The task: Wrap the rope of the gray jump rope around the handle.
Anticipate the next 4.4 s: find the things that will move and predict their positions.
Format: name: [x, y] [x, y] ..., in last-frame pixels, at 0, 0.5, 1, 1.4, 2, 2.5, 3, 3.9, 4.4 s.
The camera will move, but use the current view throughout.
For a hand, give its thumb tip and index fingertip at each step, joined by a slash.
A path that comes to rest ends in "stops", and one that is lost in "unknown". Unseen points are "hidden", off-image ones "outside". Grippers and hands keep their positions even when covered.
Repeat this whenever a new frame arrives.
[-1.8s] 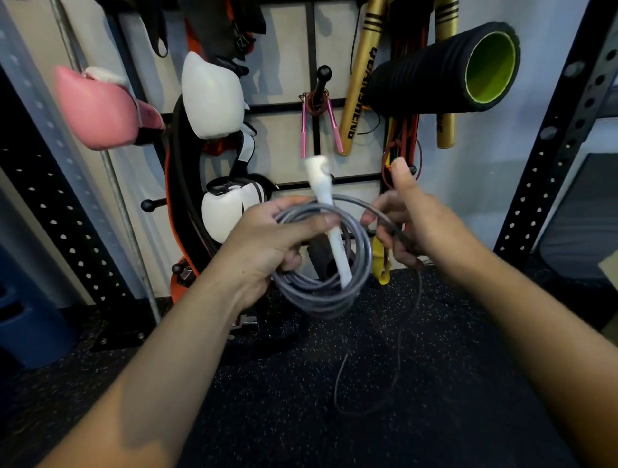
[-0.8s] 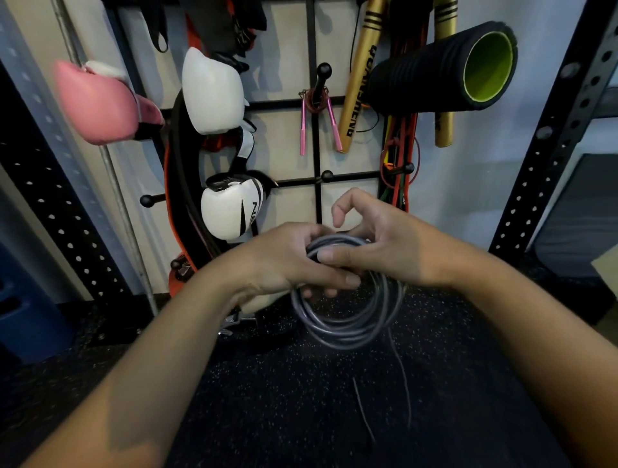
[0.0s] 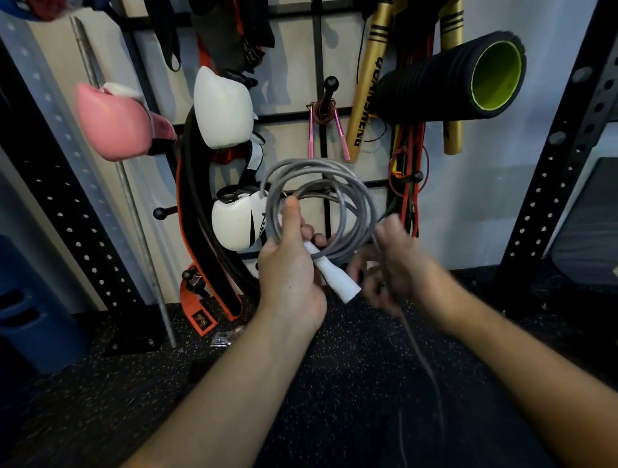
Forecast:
gray jump rope with white handle: [321, 212] [327, 215] [334, 273] [335, 292] [324, 299] [331, 234] [338, 263] [327, 203] [330, 212]
left hand: [297, 197]/[310, 224] [333, 223]/[347, 236] [368, 305]/[373, 207] [368, 299]/[372, 189] [361, 288]/[355, 263] [320, 196]/[318, 199] [334, 268]/[322, 180] [314, 181]/[316, 209] [320, 205]/[342, 236]
right hand: [371, 222]/[342, 260] [349, 236]/[348, 244] [347, 274]/[356, 273] [343, 277]/[354, 241] [336, 238]/[358, 237] [350, 210]/[342, 209] [335, 244]/[329, 229] [406, 183]/[356, 234] [347, 229]/[346, 248]

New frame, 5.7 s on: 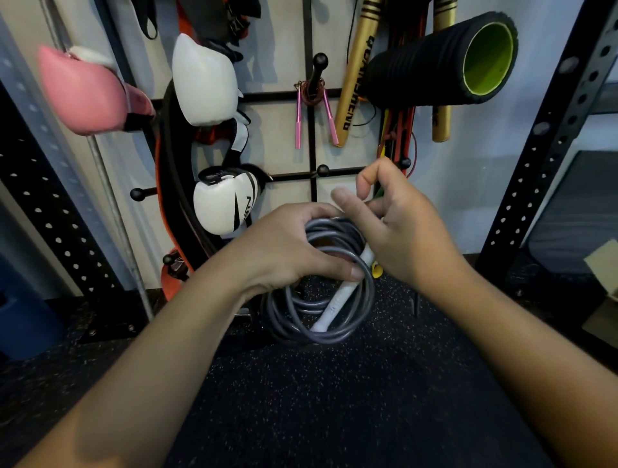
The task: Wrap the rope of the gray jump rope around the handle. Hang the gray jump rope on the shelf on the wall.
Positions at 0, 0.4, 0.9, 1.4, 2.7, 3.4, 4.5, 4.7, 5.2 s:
gray jump rope with white handle: [321, 282] [322, 275] [325, 229] [331, 296] [356, 220] [352, 215] [354, 211] [343, 195] [330, 168]
left hand: [361, 281]/[357, 232] [353, 266]/[349, 233] [327, 193]/[316, 194] [331, 305]/[339, 261] [329, 192]/[338, 180] [333, 197]/[320, 148] [326, 178]/[335, 183] [323, 166]/[328, 165] [317, 150]/[317, 147]
right hand: [336, 195]/[360, 200] [365, 163]/[360, 202] [334, 209]/[333, 200] [312, 275]/[314, 246] [407, 190]/[364, 192] [377, 201]/[373, 160] [388, 178]/[363, 171] [373, 168]/[353, 190] [349, 150]/[335, 154]

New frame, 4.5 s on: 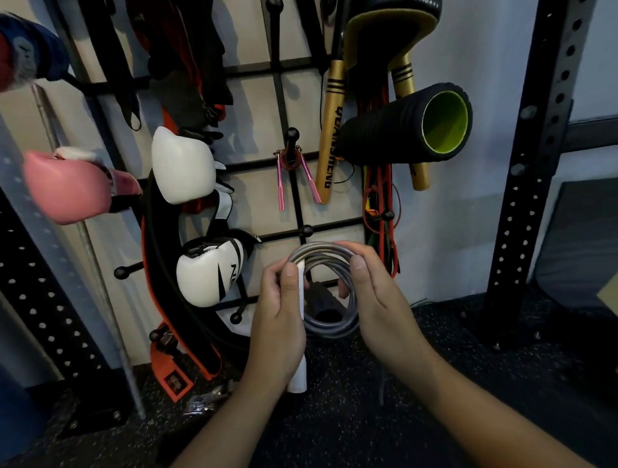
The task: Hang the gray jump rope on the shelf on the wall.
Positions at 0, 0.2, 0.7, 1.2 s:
gray jump rope with white handle: [323, 291] [318, 267] [312, 229] [305, 239]
left hand: [290, 261]/[303, 260] [293, 241]/[300, 237] [296, 214]/[297, 210] [293, 230]/[292, 225]
right hand: [354, 255]/[330, 248] [345, 237]/[328, 260] [329, 211]/[316, 215] [317, 226]/[308, 227]

